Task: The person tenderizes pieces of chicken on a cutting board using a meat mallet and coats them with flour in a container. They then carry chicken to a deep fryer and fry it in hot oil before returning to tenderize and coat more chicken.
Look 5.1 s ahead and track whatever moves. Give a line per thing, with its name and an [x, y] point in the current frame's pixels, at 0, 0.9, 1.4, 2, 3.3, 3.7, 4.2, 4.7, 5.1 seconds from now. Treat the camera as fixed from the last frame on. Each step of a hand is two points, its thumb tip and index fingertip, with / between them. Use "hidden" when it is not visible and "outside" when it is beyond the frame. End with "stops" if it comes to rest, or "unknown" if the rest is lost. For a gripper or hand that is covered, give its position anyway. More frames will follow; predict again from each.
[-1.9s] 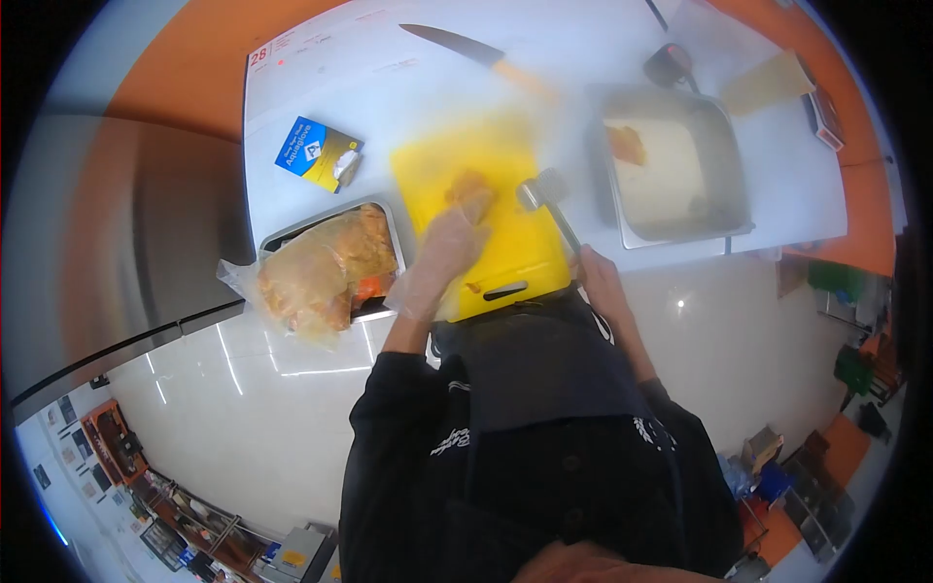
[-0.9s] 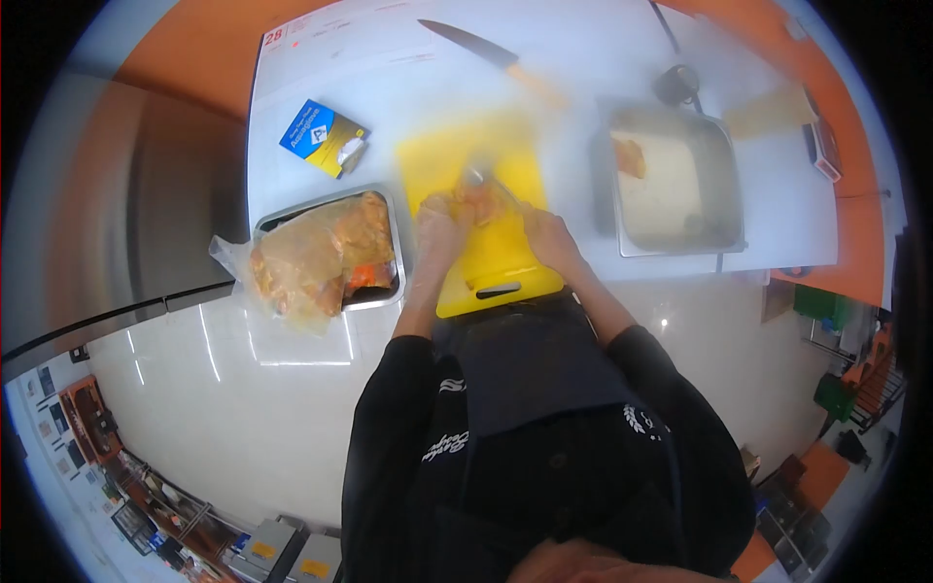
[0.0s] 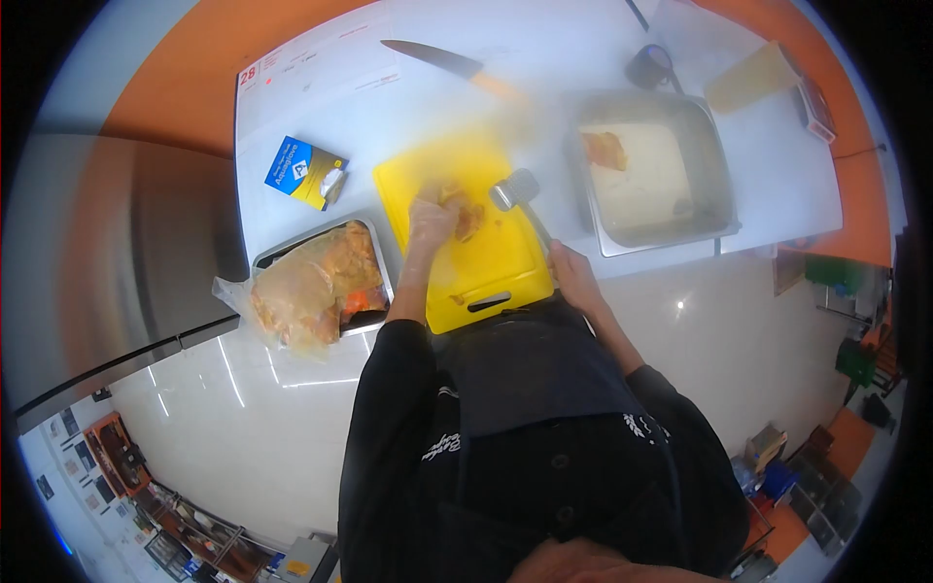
metal meat mallet: [525, 206] [451, 167] [446, 222] [489, 223] [531, 245] [545, 255] [530, 254] [458, 231] [446, 243]
raw chicken piece: [462, 213] [446, 216] [446, 216] [450, 219] [497, 208] [634, 184] [615, 203] stops
left hand: [459, 196]/[448, 182] [419, 223]/[406, 214] [412, 224]/[404, 216] [436, 219]/[427, 203] [514, 194]/[508, 198] [667, 167]/[657, 158] [473, 174]/[459, 159] [288, 293]/[287, 281] [316, 272]/[310, 264]
right hand: [556, 244]/[552, 267] [482, 192]/[495, 205] [481, 245]/[499, 255] [523, 249]/[536, 261] [572, 274]/[572, 284] [584, 278]/[586, 290] [575, 283]/[572, 282] [501, 260]/[513, 275] [480, 277]/[491, 295]

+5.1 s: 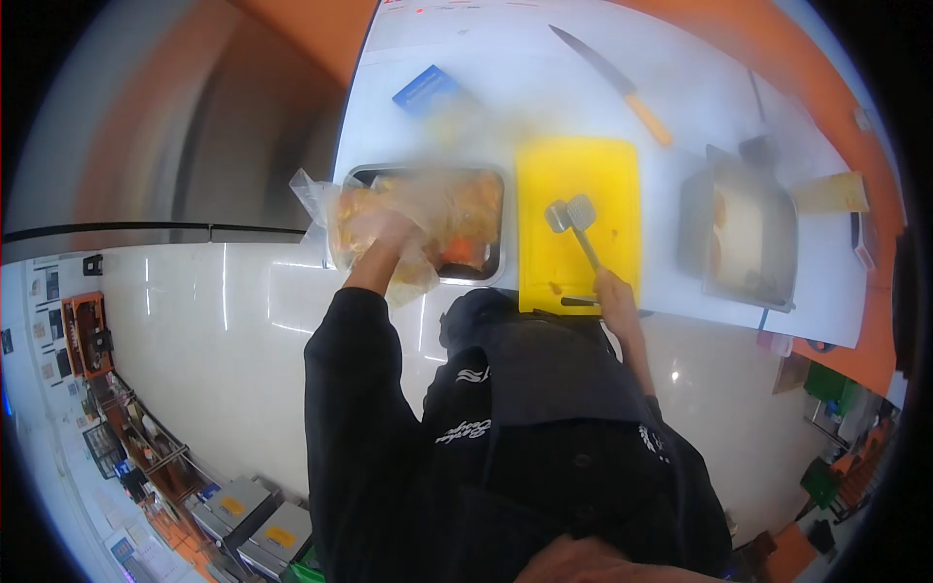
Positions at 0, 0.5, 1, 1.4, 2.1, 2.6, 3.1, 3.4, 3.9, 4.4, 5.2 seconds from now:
metal meat mallet: [577, 229] [584, 223] [579, 221] [585, 225] [584, 225] [583, 225] [583, 224] [591, 223] [640, 239] [657, 245] [653, 238]
raw chicken piece: hidden hidden hidden hidden hidden hidden [362, 208] [348, 214] [601, 192] [627, 205] [597, 182]
left hand: [417, 207]/[412, 197] [400, 211]/[393, 202] [416, 203]/[412, 193] [397, 203]/[398, 194] [424, 210]/[422, 190] [388, 206]/[398, 189] [387, 212]/[373, 196] [342, 194]/[341, 182] [610, 203]/[610, 167] [645, 212]/[627, 201] [600, 189]/[593, 177]
right hand: [602, 271]/[598, 291] [607, 266]/[602, 285] [606, 262]/[603, 282] [613, 264]/[608, 285] [610, 266]/[605, 284] [609, 264]/[604, 283] [610, 264]/[604, 283] [615, 266]/[608, 284] [656, 284]/[645, 298] [673, 289]/[661, 304] [675, 277]/[663, 294]

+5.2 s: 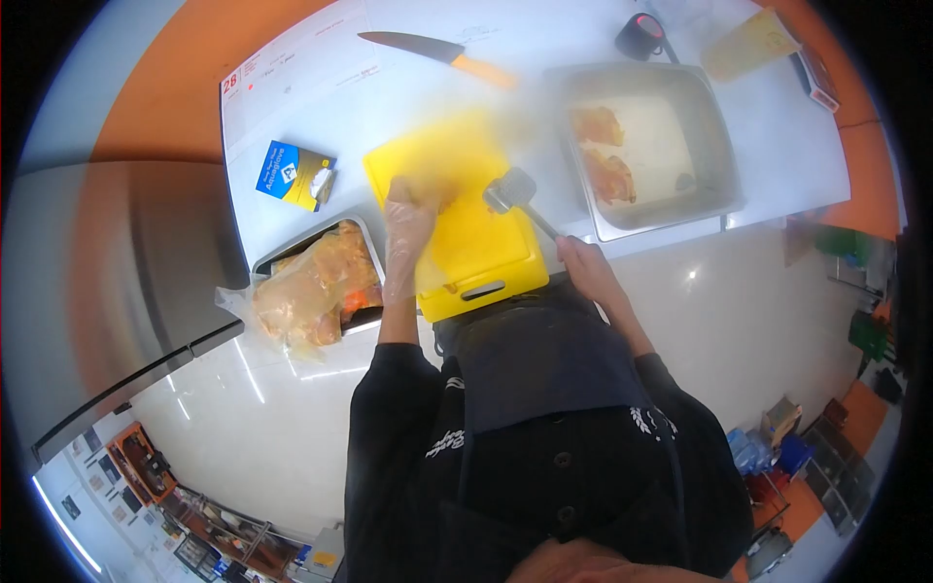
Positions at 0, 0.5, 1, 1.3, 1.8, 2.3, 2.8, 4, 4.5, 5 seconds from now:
metal meat mallet: [523, 207] [533, 209] [527, 210] [530, 207] [528, 209] [537, 203] [536, 204] [492, 190] [475, 188] [440, 200]
raw chicken piece: [433, 184] [470, 218] [471, 216] [470, 212] [469, 210] [473, 206] [427, 170] [453, 198] stops
left hand: [439, 190]/[428, 180] [443, 219]/[432, 200] [463, 213]/[456, 197] [457, 200]/[459, 181] [475, 207]/[448, 198] [482, 196]/[486, 200] [409, 167]/[409, 161] [430, 214]/[420, 192] [428, 218]/[411, 194] [415, 229]/[394, 202]
right hand: [562, 240]/[563, 258] [569, 245]/[569, 262] [563, 244]/[566, 262] [566, 241]/[567, 259] [565, 245]/[567, 262] [573, 241]/[573, 257] [573, 241]/[572, 257] [531, 210]/[540, 220] [505, 225]/[516, 231] [474, 218]/[494, 226]

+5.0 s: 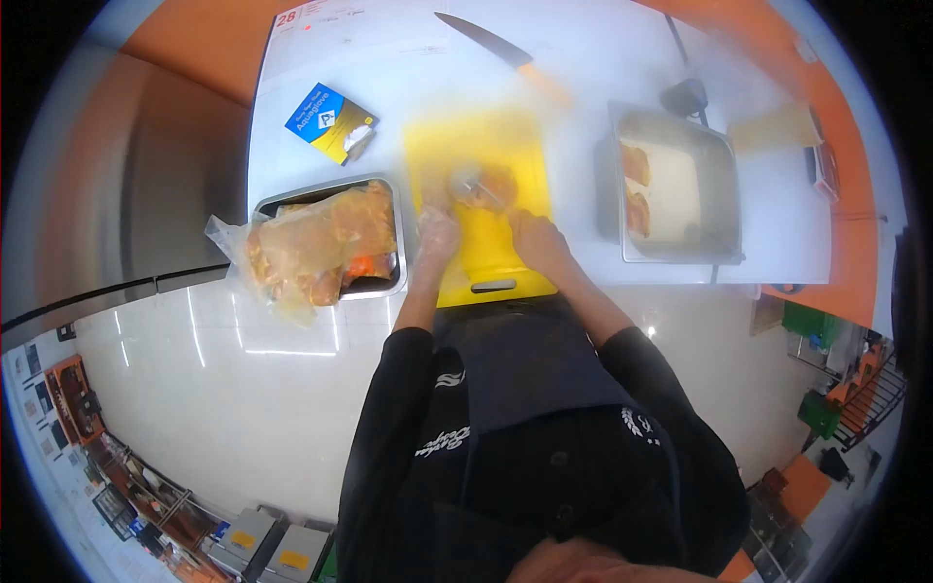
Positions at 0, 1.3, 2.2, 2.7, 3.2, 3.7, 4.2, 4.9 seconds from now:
metal meat mallet: [480, 187] [519, 212] [604, 234] [717, 281] [731, 272] [589, 199] [487, 222] [482, 216]
raw chicken piece: [487, 188] [481, 192] [488, 177] [668, 176] [672, 185] stops
left hand: [446, 208]/[432, 177] [455, 198]/[442, 183] [492, 169]/[487, 176] [724, 163]/[710, 157] [625, 149]/[609, 125] [252, 260]/[251, 255] [326, 217]/[324, 209] [234, 258]/[239, 239]
right hand: [509, 212]/[523, 226] [546, 246]/[554, 260] [631, 279]/[619, 295] [725, 324]/[706, 341] [727, 316]/[706, 333] [614, 254]/[603, 280] [513, 279]/[506, 309] [512, 265]/[508, 296]

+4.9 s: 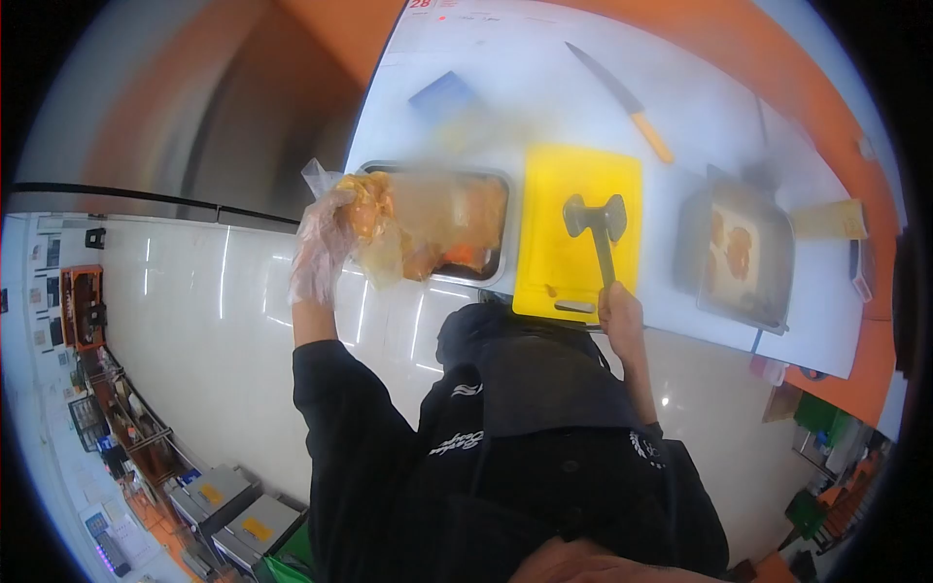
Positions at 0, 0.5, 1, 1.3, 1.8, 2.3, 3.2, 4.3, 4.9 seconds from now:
metal meat mallet: [599, 233] [665, 241] [698, 253] [681, 251] [674, 254] [673, 238] [651, 220] [601, 221] [619, 252]
raw chicken piece: [366, 206] [518, 175] [614, 223] [607, 227] [615, 228] [597, 220] stops
left hand: [350, 197]/[358, 183] [528, 177]/[511, 159] [607, 212]/[600, 191] [621, 226]/[598, 214] [628, 220]/[609, 216] [591, 208]/[567, 199] [583, 218]/[574, 203] [551, 228]/[545, 203] [585, 211]/[571, 197]
right hand: [616, 283]/[604, 311] [667, 289]/[654, 312] [689, 301]/[675, 322] [677, 299]/[665, 319] [671, 300]/[658, 320] [677, 284]/[662, 301] [650, 265]/[644, 278] [610, 252]/[612, 269] [628, 292]/[629, 304]

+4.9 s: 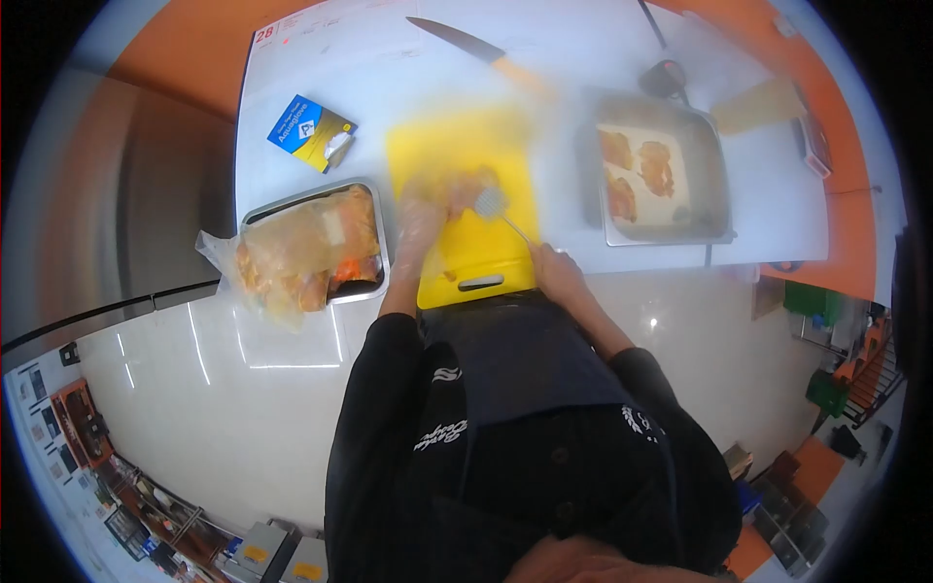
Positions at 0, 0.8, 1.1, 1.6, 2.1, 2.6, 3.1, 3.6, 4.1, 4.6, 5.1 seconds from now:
metal meat mallet: [501, 216] [610, 248] [596, 252] [573, 230] [476, 201] [446, 265] hidden hidden hidden hidden hidden
raw chicken piece: [466, 192] [518, 183] [642, 165] [650, 197] [650, 197] hidden hidden hidden hidden hidden hidden
left hand: [449, 188]/[435, 177] [535, 170]/[531, 161] [682, 157]/[674, 139] [629, 130]/[615, 110] [323, 327]/[313, 315] [323, 443]/[327, 431] [409, 545]/[405, 538] [476, 524]/[478, 521] [466, 554]/[467, 549] outside outside
right hand: [532, 251]/[541, 262] [616, 290]/[606, 301] [603, 287]/[597, 300] [582, 267]/[580, 276] [517, 230]/[520, 216] [417, 345]/[420, 342] [370, 444]/[382, 437] [333, 512]/[340, 510] outside outside outside

